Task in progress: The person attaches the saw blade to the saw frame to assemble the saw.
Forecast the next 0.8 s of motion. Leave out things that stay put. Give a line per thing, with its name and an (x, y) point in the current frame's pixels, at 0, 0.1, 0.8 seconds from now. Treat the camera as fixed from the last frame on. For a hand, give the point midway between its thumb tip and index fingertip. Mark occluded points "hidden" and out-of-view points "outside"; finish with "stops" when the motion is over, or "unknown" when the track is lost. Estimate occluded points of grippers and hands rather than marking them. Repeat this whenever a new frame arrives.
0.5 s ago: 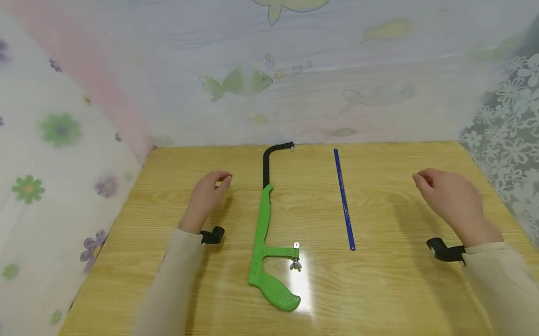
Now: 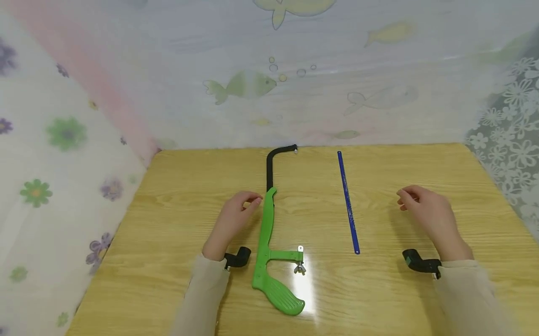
left hand: (258, 198) (262, 202) (284, 223)
right hand: (395, 194) (389, 197) (360, 203)

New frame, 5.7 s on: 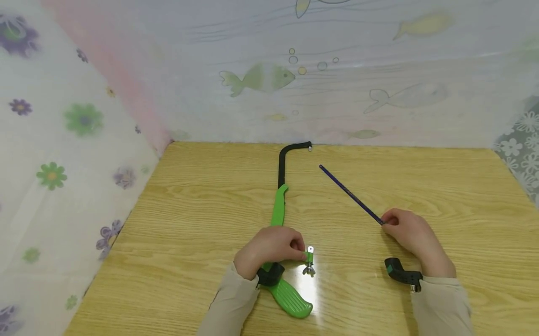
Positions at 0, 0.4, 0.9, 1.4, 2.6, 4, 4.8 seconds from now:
blue saw blade: (363, 205) (367, 207) (362, 205) (354, 197) (340, 191) (317, 195) (316, 196)
right hand: (379, 224) (375, 222) (364, 218) (353, 215) (338, 207) (317, 208) (316, 208)

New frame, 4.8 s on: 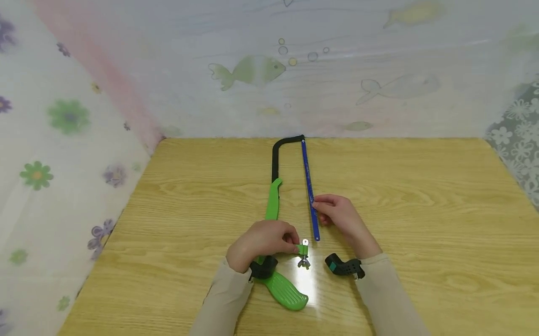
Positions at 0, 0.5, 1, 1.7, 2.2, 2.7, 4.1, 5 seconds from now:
right hand: (310, 202) (306, 202) (304, 204) (305, 205) (309, 202) (311, 201) (306, 238) (305, 263)

